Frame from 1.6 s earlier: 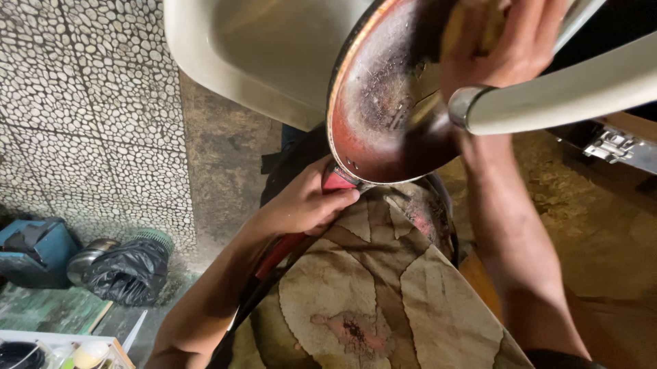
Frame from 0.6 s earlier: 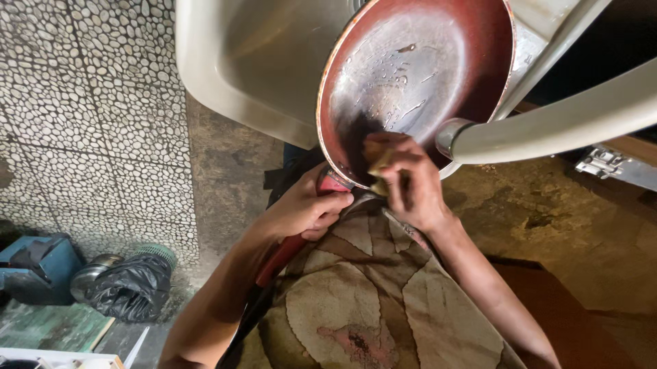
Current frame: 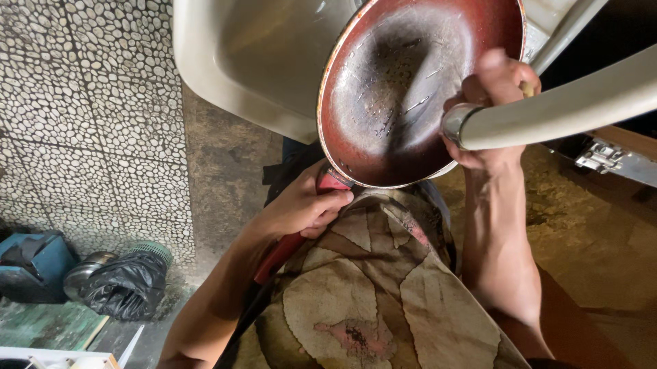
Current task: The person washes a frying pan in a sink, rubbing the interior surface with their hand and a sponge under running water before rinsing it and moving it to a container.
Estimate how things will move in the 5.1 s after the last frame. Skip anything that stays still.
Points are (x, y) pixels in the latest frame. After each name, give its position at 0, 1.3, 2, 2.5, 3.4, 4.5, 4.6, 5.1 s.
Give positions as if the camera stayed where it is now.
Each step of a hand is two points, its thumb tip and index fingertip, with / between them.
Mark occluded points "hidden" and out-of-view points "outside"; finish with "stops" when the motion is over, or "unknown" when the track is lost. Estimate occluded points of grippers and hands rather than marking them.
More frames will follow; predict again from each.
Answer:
red frying pan: (421, 80) (409, 71) (389, 54) (358, 53) (377, 45) (414, 62) (409, 57) (400, 58)
yellow sponge: (526, 90) (411, 118) (398, 109) (533, 58) (540, 48) stops
white faucet handle: hidden hidden hidden hidden (583, 2) (592, 19) stops
left hand: (351, 199)/(353, 176) (342, 202)/(347, 169) (336, 176)/(330, 134) (307, 155)/(295, 127) (323, 176)/(329, 169) (337, 187)/(339, 169) (335, 184)/(337, 170) (329, 184)/(331, 178)
right hand: (516, 62)/(497, 107) (430, 125)/(420, 99) (383, 126)/(417, 74) (508, 80)/(581, 43) (576, 44)/(578, 32) (362, 105)/(340, 35) (364, 98)/(350, 25) (510, 17)/(519, 2)

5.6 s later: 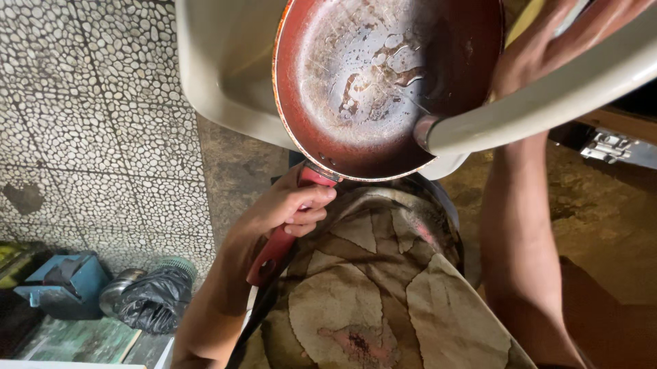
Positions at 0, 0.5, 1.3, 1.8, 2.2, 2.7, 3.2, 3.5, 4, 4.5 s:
red frying pan: (388, 68) (395, 71) (361, 60) (354, 56) (322, 55) (320, 33) (342, 60) (234, 123) (352, 169) (389, 12)
left hand: (332, 194)/(326, 185) (342, 197)/(337, 185) (319, 190)/(316, 153) (318, 190)/(308, 190) (303, 190)/(301, 189) (298, 145)/(285, 121) (281, 128)/(259, 91) (243, 205)/(243, 199) (298, 208)/(291, 182) (365, 75)/(364, 79)
right hand: outside (320, 121)/(306, 48) (372, 147)/(399, 87) (555, 24)/(528, 31) unknown

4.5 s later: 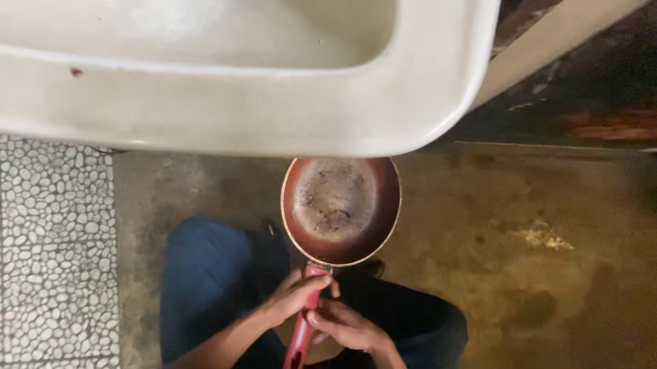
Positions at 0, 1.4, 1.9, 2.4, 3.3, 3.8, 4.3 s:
red frying pan: (341, 205) (304, 26) (304, 28) (303, 27) (299, 33) (296, 37) (307, 37)
right hand: (313, 312)/(303, 312) (309, 95)/(310, 86) (313, 97)/(314, 91) (310, 89)/(311, 92) (306, 94)/(306, 91) (307, 98)/(307, 94) (313, 97)/(315, 90)

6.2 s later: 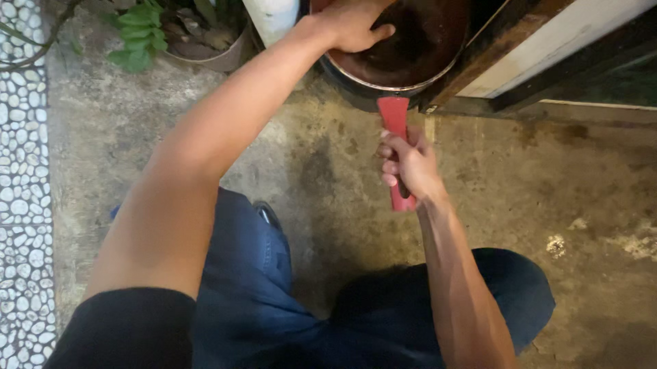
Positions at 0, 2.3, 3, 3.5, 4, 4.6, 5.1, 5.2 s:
red frying pan: (395, 29) (401, 28) (385, 121) outside outside outside outside outside
left hand: (395, 33)/(403, 4) (422, 20)/(410, 10) (193, 128)/(181, 140) (201, 292)/(211, 288) outside outside outside outside
right hand: (385, 136)/(389, 132) (388, 149)/(391, 147) (369, 315)/(376, 298) outside outside outside unknown

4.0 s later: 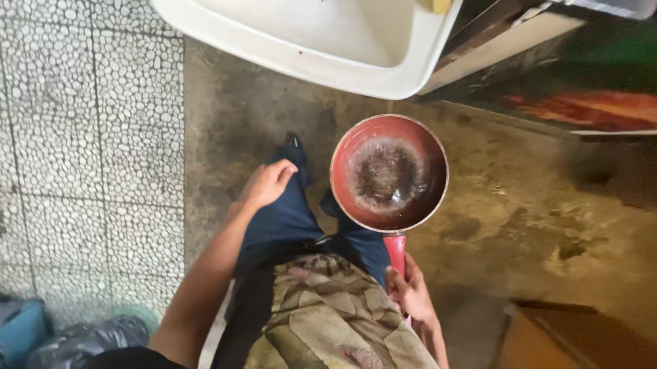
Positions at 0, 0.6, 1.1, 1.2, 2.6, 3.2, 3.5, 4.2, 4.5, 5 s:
red frying pan: (389, 173) (404, 130) (409, 99) (409, 100) (422, 90) (411, 94) (418, 93) (437, 91) (418, 90) (427, 90)
left hand: (293, 168)/(294, 166) (291, 132)/(288, 118) (326, 134)/(318, 103) (328, 111)/(320, 89) (350, 118)/(361, 107) (352, 108)/(356, 81) (365, 123)/(371, 99) (346, 114)/(350, 109) (356, 87)/(359, 65) (427, 133)/(428, 98)
right hand: (388, 267)/(388, 251) (407, 246)/(405, 227) (399, 217)/(399, 204) (396, 216)/(398, 203) (388, 206)/(403, 196) (391, 211)/(414, 194) (392, 205)/(416, 188) (395, 206)/(406, 193) (384, 202)/(390, 190) (377, 196)/(394, 180)

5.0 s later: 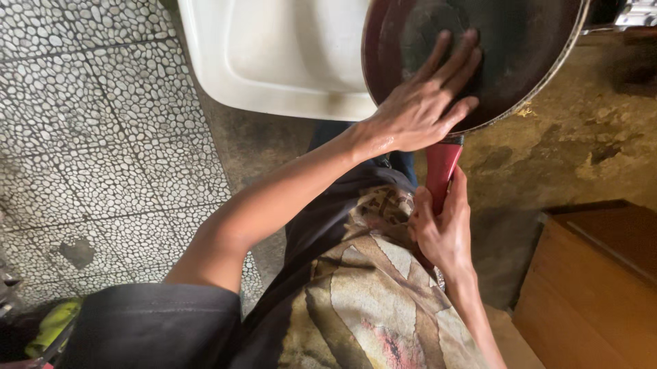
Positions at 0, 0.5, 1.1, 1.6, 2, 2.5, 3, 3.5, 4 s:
red frying pan: (474, 43) (491, 44) (578, 60) (579, 81) (594, 50) (426, 53) (275, 157) (257, 194) (278, 237)
left hand: (473, 99)/(470, 49) (421, 149)/(436, 138) (390, 24)/(431, 35) (415, 19)/(463, 25) (387, 40)/(401, 33) (193, 170)/(200, 155) (222, 287)/(223, 272) (217, 314)/(218, 294) (255, 293)/(241, 273)
right hand: (420, 191)/(436, 166) (423, 191)/(441, 168) (471, 198)/(506, 181) (476, 209)/(514, 204) (477, 196)/(509, 184) (440, 199)/(433, 187) (374, 242)/(364, 231) (338, 228)/(332, 231) (278, 249)/(280, 255)

